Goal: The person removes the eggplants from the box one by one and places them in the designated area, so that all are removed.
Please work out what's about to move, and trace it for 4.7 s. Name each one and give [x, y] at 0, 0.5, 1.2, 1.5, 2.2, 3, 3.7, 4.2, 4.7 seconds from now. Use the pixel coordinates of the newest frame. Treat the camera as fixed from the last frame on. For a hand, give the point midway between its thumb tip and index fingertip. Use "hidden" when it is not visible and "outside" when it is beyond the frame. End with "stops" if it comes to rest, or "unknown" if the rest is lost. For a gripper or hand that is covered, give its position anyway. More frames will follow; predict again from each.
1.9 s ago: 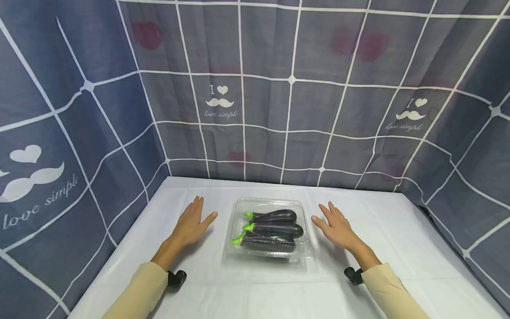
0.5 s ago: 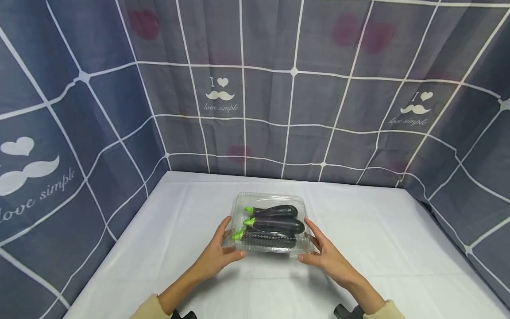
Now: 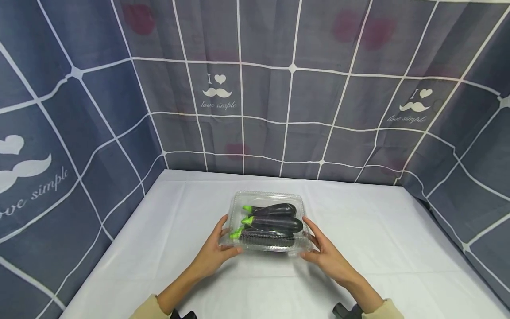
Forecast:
clear plastic clamshell box lid: [268, 221] [268, 220] [268, 219] [268, 219] [269, 217] [270, 215] [270, 216] [276, 176] [271, 174]

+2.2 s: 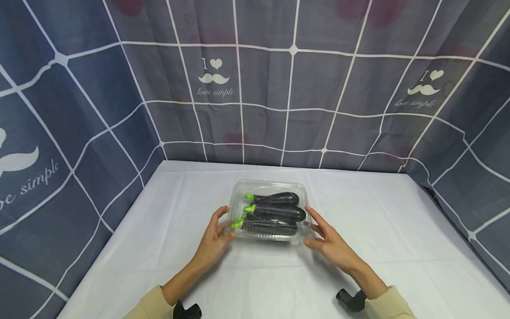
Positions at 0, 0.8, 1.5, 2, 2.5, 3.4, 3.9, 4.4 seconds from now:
clear plastic clamshell box lid: [269, 209] [270, 207] [270, 207] [276, 167] [271, 165] stops

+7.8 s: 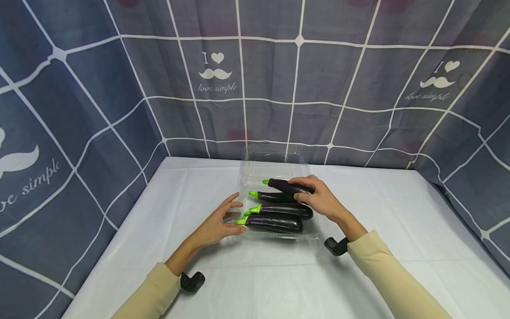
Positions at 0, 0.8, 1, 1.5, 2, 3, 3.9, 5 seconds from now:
dark purple eggplant with green stem: [288, 187] [308, 188] [313, 191] [320, 192] [327, 197] [327, 214] [326, 220] [325, 219]
right hand: [290, 190] [309, 190] [310, 193] [320, 191] [323, 198] [325, 213] [319, 216] [320, 215]

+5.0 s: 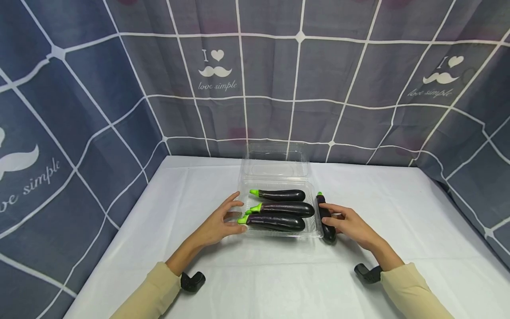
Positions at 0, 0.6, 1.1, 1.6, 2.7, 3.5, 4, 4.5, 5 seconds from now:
right hand: [322, 214] [327, 209] [321, 207] [308, 204] [282, 204] [281, 209] [282, 209] [282, 207] [283, 204]

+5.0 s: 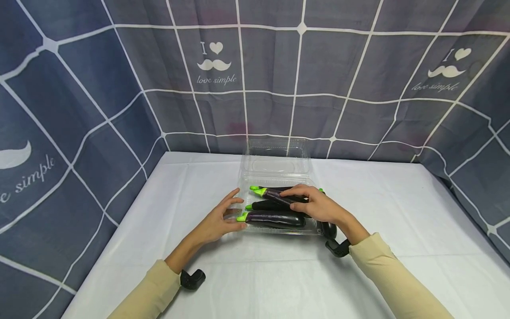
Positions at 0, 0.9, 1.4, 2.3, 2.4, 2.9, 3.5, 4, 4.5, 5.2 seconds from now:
long dark purple eggplant with green stem: [285, 198] [309, 197] [317, 196] [327, 200] [328, 201] [332, 203] [340, 206] [341, 209] [342, 211] [342, 213]
right hand: [284, 202] [301, 196] [311, 194] [322, 200] [323, 201] [327, 203] [335, 205] stops

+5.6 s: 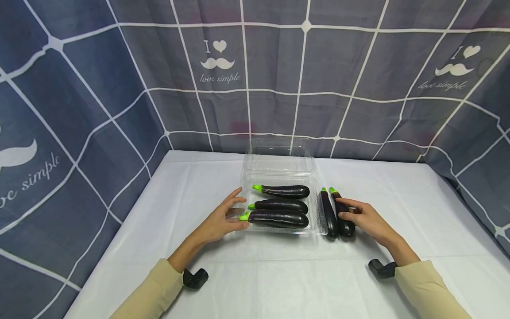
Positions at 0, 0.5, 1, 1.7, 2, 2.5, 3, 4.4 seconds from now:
right hand: [338, 207] [340, 207] [343, 208] [347, 206] [352, 206] [339, 207] [325, 212] [272, 216]

